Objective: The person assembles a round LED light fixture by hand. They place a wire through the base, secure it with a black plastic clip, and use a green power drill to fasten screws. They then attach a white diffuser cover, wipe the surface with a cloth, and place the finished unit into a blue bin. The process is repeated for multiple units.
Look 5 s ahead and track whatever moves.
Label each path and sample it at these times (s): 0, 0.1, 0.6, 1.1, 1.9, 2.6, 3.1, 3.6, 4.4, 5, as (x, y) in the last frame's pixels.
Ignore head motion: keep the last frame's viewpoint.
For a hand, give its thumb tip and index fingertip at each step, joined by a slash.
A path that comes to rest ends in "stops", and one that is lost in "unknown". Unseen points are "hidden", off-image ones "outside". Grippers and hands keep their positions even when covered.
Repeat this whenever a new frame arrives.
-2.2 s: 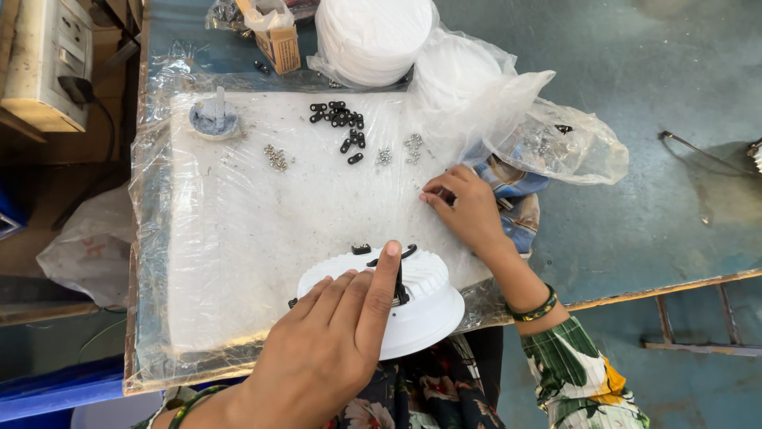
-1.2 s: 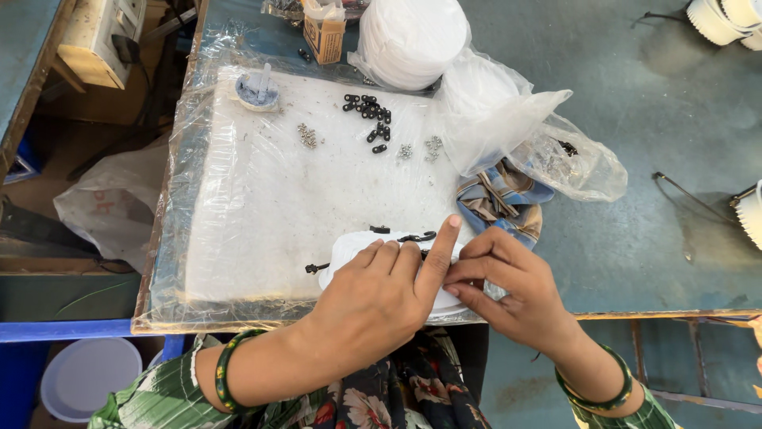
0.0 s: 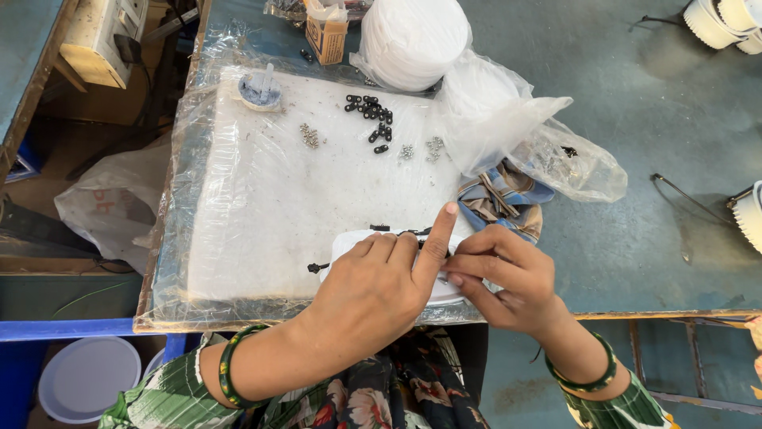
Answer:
round white LED fixture with diffuser: (402, 272) (401, 272) (405, 271) (401, 270) (401, 263) (406, 241) (408, 238) (406, 242) (411, 255) (410, 256)
green power drill: (476, 1) (476, 1) (476, 1) (476, 1) (476, 1) (476, 1) (476, 1) outside (658, 96) (647, 106)
left hand: (417, 271)/(442, 204) (418, 270)/(442, 203) (417, 270)/(445, 202) (414, 269)/(442, 201) (404, 263)/(432, 190) (395, 249)/(422, 172) (382, 250)/(414, 170) (380, 251)/(413, 170) (384, 256)/(418, 183) (385, 257)/(421, 184)
right hand: (450, 277)/(449, 263) (453, 277)/(451, 269) (450, 276)/(452, 262) (444, 273)/(448, 258) (445, 251)/(436, 247) (435, 236)/(439, 226) outside outside outside/(589, 126) outside/(581, 140)

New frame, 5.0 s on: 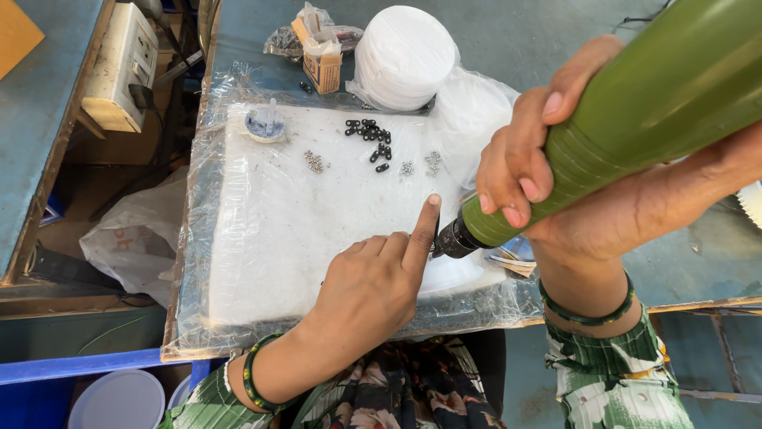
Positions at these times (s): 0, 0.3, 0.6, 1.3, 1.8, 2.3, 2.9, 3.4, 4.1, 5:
round white LED fixture with diffuser: (424, 267) (423, 268) (422, 269) (423, 268) (423, 263) (425, 261) (426, 257) (427, 251) (433, 259) (373, 233)
green power drill: (631, 107) (626, 119) (623, 121) (624, 160) (623, 177) (629, 180) (630, 186) (623, 156) (658, 144) (576, 50)
left hand: (400, 270)/(427, 198) (400, 270)/(427, 199) (400, 271)/(425, 200) (401, 268)/(427, 194) (401, 266)/(426, 190) (405, 262)/(428, 187) (407, 259)/(429, 183) (407, 253)/(430, 181) (410, 261)/(437, 191) (341, 193)/(323, 160)
right hand: outside/(571, 146) outside/(568, 154) outside/(568, 156) outside/(569, 173) outside/(565, 180) outside/(571, 179) outside/(576, 181) outside/(562, 160) outside/(579, 180) (568, 95)/(556, 62)

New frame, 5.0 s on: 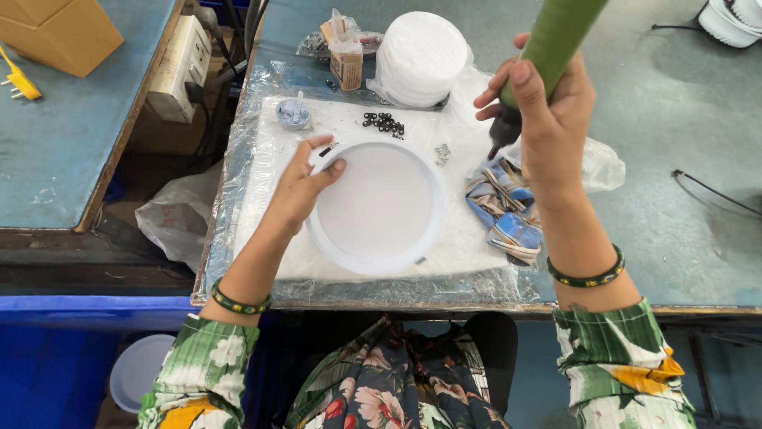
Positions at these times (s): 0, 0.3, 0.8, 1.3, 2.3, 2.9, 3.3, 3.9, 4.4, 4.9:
round white LED fixture with diffuser: (374, 205) (401, 228) (406, 233) (410, 208) (413, 204) (441, 176) (431, 169) (410, 161) (200, 250) (89, 413)
green power drill: (556, 36) (527, 35) hidden hidden (441, 0) stops
left hand: (346, 165)/(334, 138) (364, 185)/(360, 162) (380, 197)/(368, 167) (364, 208)/(365, 197) (365, 183)/(367, 169) (399, 161)/(396, 146) (390, 152)/(391, 142) (372, 200)/(373, 183) (149, 295)/(179, 273) outside
right hand: (523, 61)/(523, 39) (519, 91)/(510, 60) (440, 218)/(440, 205) (445, 214)/(452, 203) (463, 186)/(457, 182) (447, 140)/(448, 129) unknown

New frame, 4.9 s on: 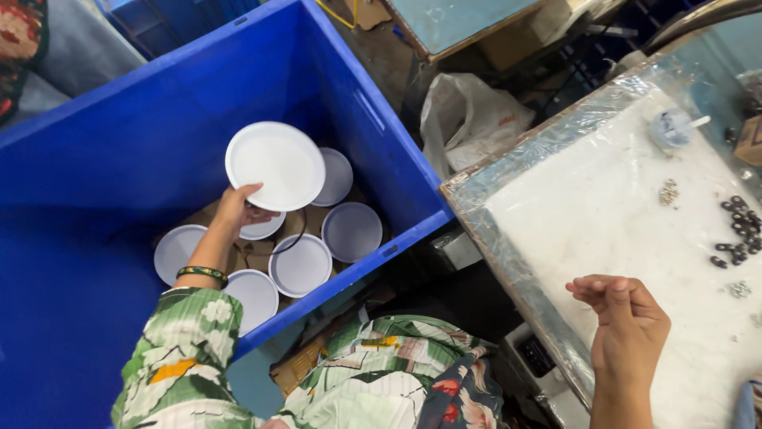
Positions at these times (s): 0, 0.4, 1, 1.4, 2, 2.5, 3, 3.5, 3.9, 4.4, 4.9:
round white LED fixture with diffuser: (275, 166) (288, 236) (352, 228) (351, 225) (345, 228) (368, 235) hidden hidden hidden hidden hidden
blue plaid cloth: (750, 405) (750, 405) (750, 405) (750, 405) (750, 405) (750, 405) (750, 405) (716, 382) (713, 387) (719, 388) (734, 399)
left hand: (264, 179)/(264, 177) (282, 235)/(271, 227) (352, 223)/(353, 227) (350, 219)/(339, 217) (347, 251)/(333, 233) (391, 121)/(386, 121) (646, 327)/(653, 322) (670, 416)/outside (697, 395)/(711, 406) (690, 394)/(711, 400) (702, 401)/(720, 406)
right hand: (619, 279)/(595, 287) (576, 269)/(563, 274) (549, 274)/(538, 279) (541, 272)/(532, 275) (530, 272)/(521, 275) (568, 326)/(547, 320) outside outside outside outside outside

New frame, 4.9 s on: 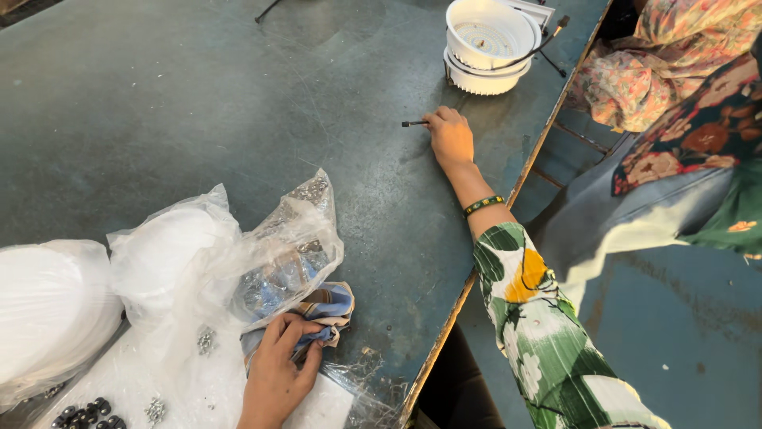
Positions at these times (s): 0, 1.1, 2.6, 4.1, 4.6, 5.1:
blue plaid cloth: (304, 319) (302, 329) (313, 365) stops
open white LED housing with black cable: (492, 32) (409, 159) (389, 139) outside outside outside
stack of white LED housings with cables: (486, 73) (409, 219) (373, 318) stops
left hand: (316, 344)/(315, 330) (324, 342)/(321, 326) outside outside outside outside
right hand: (418, 115)/(416, 110) (358, 301)/(343, 293) (445, 164)/(433, 174) outside outside outside

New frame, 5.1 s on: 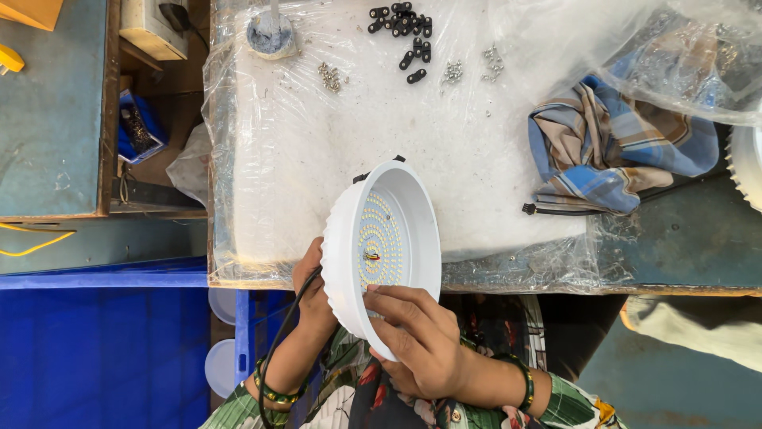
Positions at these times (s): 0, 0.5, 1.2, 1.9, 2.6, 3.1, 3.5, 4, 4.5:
open white LED housing with black cable: (382, 254) (383, 253) (384, 252) (384, 248) (415, 200) (411, 208) (409, 202) (412, 195) (392, 202)
left hand: (346, 261)/(342, 258) (340, 261)/(343, 258) (343, 261)/(343, 259) (348, 258)/(346, 250) (382, 217)/(388, 208) (414, 166)/(398, 164) (414, 154)/(394, 148) (413, 145)/(399, 121) (374, 143)/(382, 132)
right hand: (370, 339)/(370, 315) (371, 340)/(373, 313) (375, 345)/(374, 308) (382, 347)/(385, 300) (470, 131)/(446, 134) (460, 186)/(460, 168) (413, 259)/(414, 198) (416, 215)/(413, 188) (408, 318)/(412, 311)

